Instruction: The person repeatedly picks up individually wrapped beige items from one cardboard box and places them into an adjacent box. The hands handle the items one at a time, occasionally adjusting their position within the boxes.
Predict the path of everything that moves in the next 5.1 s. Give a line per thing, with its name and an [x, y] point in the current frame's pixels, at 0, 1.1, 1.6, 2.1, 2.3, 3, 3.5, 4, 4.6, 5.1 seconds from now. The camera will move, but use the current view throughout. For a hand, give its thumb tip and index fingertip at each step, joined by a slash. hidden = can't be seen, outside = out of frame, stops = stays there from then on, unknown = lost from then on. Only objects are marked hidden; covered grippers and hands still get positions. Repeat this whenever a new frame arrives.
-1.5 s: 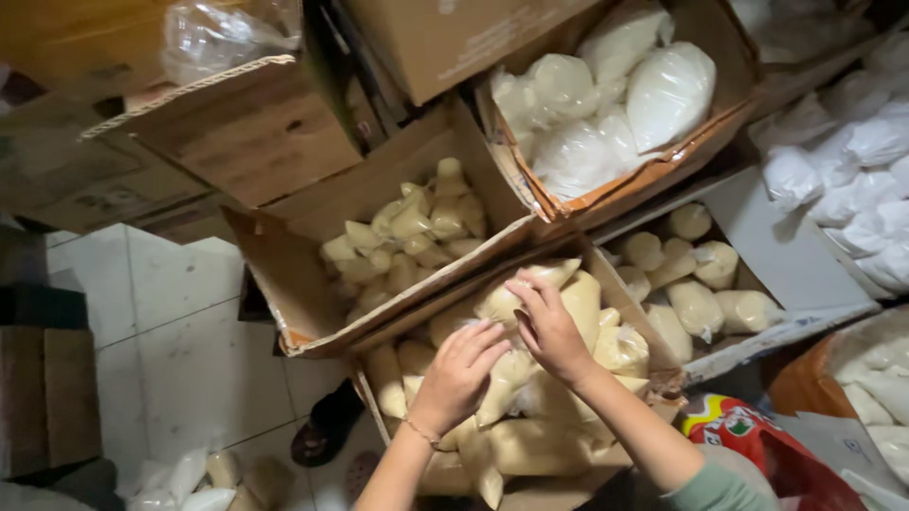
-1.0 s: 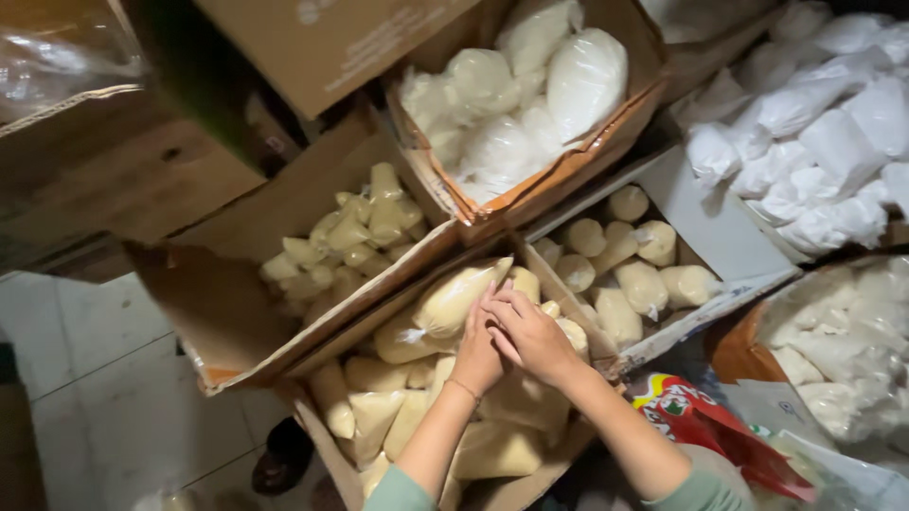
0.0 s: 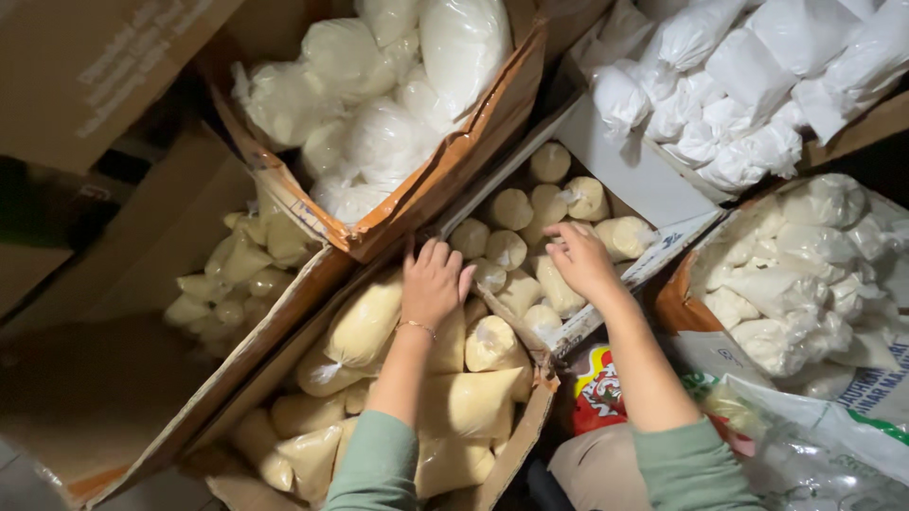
left hand: [473, 267]/[456, 262] [454, 229]/[456, 212] [458, 230]/[464, 216] [458, 233]/[464, 219] [459, 236]/[464, 220] stops
right hand: [549, 248]/[547, 232] [484, 245]/[493, 233] [461, 233]/[472, 212] [460, 255]/[463, 244] [475, 247]/[476, 239] [507, 255]/[501, 240] [516, 242]/[519, 234] [500, 216]/[505, 185] [496, 215]/[494, 190] [493, 204]/[491, 185]

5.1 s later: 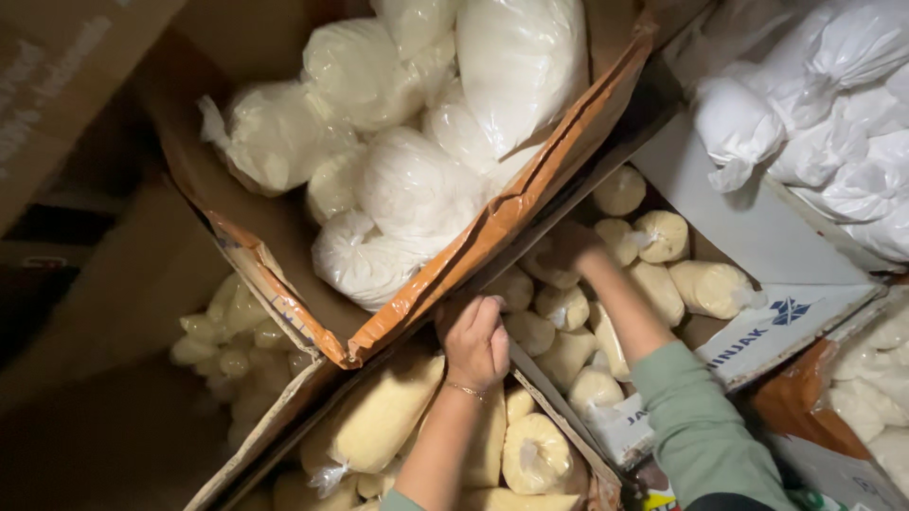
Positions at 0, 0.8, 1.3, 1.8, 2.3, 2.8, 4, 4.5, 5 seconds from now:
beige knotted plastic bag: [615, 238] [600, 252] [598, 252] [586, 227] stops
beige knotted plastic bag: [656, 294] [656, 294] [656, 294] [656, 294] [656, 294] [656, 294] [643, 281] [634, 282] [613, 281]
right hand: [543, 247]/[542, 221] [604, 243]/[625, 213] [583, 247]/[598, 229] [576, 227]/[575, 216] [622, 260]/[623, 256] [686, 221]/[687, 222] [620, 296]/[645, 289] [625, 319]/[662, 269] [612, 264]/[627, 258]

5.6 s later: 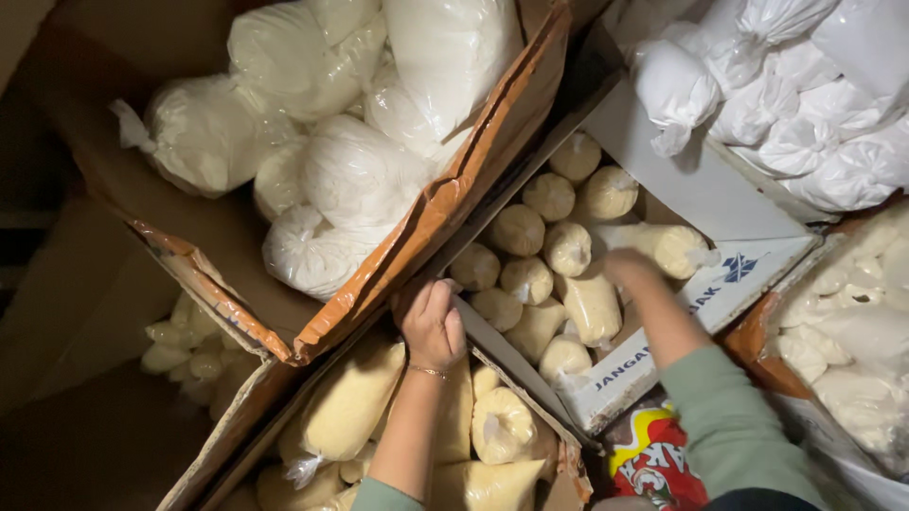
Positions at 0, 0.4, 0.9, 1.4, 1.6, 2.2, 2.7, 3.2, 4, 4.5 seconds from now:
beige knotted plastic bag: [591, 305] [584, 293] [595, 303] [627, 232] [625, 233] [634, 227] [637, 221] [629, 232] stops
right hand: [607, 270]/[608, 267] [564, 330]/[601, 305] [589, 305]/[608, 276] [632, 215]/[633, 206] [623, 239]/[614, 225] [613, 255]/[614, 240] [613, 248]/[613, 252] [507, 354]/[505, 356] [550, 309]/[553, 310] [560, 326]/[555, 309]

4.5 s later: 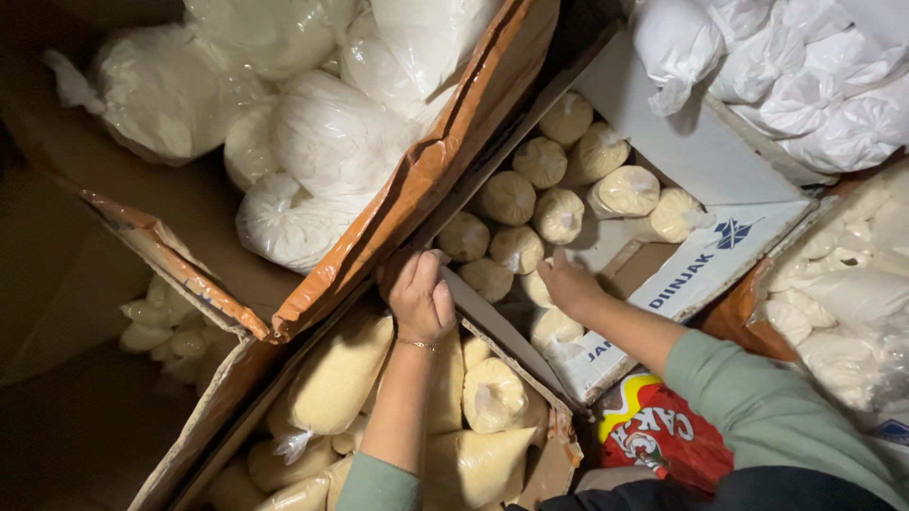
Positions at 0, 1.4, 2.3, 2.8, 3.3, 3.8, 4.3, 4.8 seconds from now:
large beige filled plastic bag: [341, 375] [341, 375] [341, 375] [356, 352] [326, 399] [349, 419] [376, 401] [493, 329]
beige knotted plastic bag: [541, 287] [523, 301] stops
left hand: [444, 278]/[446, 256] [445, 272]/[446, 245] [345, 412]/[304, 370] [371, 381]/[319, 346] [339, 419]/[312, 401] [369, 477]/[360, 406] [351, 388]/[372, 328] [424, 306]/[447, 274]
right hand: [553, 289]/[548, 272] [546, 307]/[551, 307] [423, 410]/[408, 368] [426, 426]/[405, 383] [423, 407]/[428, 370] [393, 434]/[397, 354] [440, 386]/[440, 315] [533, 329]/[558, 257]

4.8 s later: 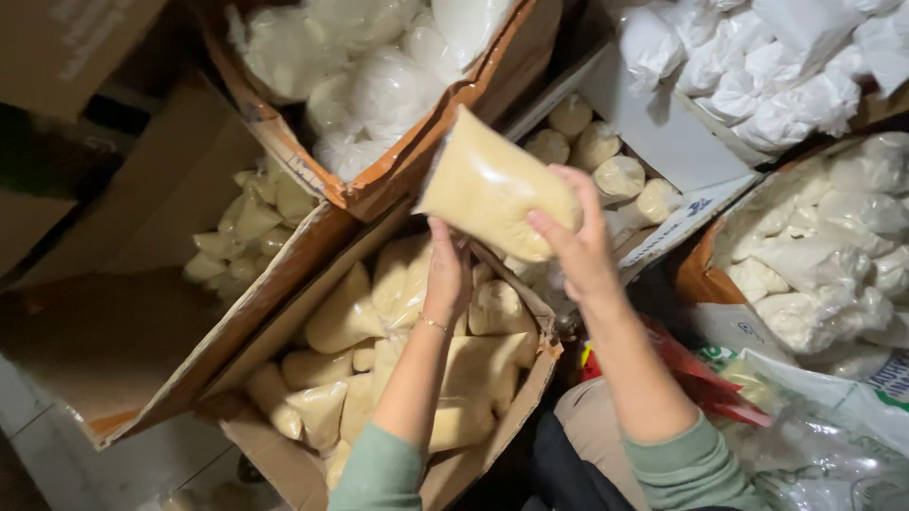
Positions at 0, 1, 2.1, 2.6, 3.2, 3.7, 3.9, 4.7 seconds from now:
large beige filled plastic bag: [497, 192] [593, 233] [558, 241] [551, 239] [553, 234] [550, 234] [550, 234] [544, 239]
left hand: [445, 221]/[464, 207] [512, 209]/[496, 207] [510, 208]/[499, 206] [511, 208]/[498, 204] [506, 211]/[497, 203] [500, 210]/[497, 197] [497, 251]/[494, 226] [457, 394]/[472, 336]
right hand: [526, 218]/[547, 172] [586, 239]/[591, 213] [569, 211]/[580, 226] [571, 219]/[560, 219] [573, 192]/[571, 202] [578, 185]/[579, 179] [585, 194]/[592, 190] [548, 241]/[550, 244]

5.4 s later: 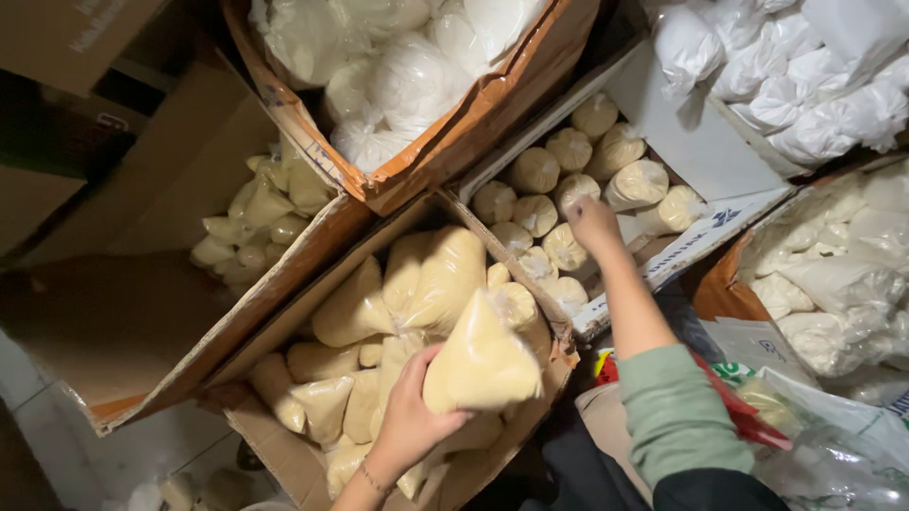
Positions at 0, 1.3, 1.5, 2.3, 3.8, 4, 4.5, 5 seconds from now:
large beige filled plastic bag: [480, 362] [624, 252] [616, 257] [596, 271] stops
large beige filled plastic bag: [449, 277] [449, 277] [449, 277] [449, 277] [449, 277] [449, 277] [458, 278] [445, 307]
left hand: [469, 412]/[445, 347] [542, 237]/[531, 237] [543, 237]/[532, 237] [544, 239]/[532, 239] [544, 237]/[534, 237] [532, 247]/[531, 225] [488, 280]/[439, 248] [464, 325]/[408, 281]
right hand: [568, 200]/[572, 202] [620, 237]/[633, 224] [615, 234]/[627, 226] [591, 300]/[595, 269] [583, 288]/[584, 274] [561, 258]/[572, 232] [493, 277]/[493, 248] [474, 279]/[488, 262]

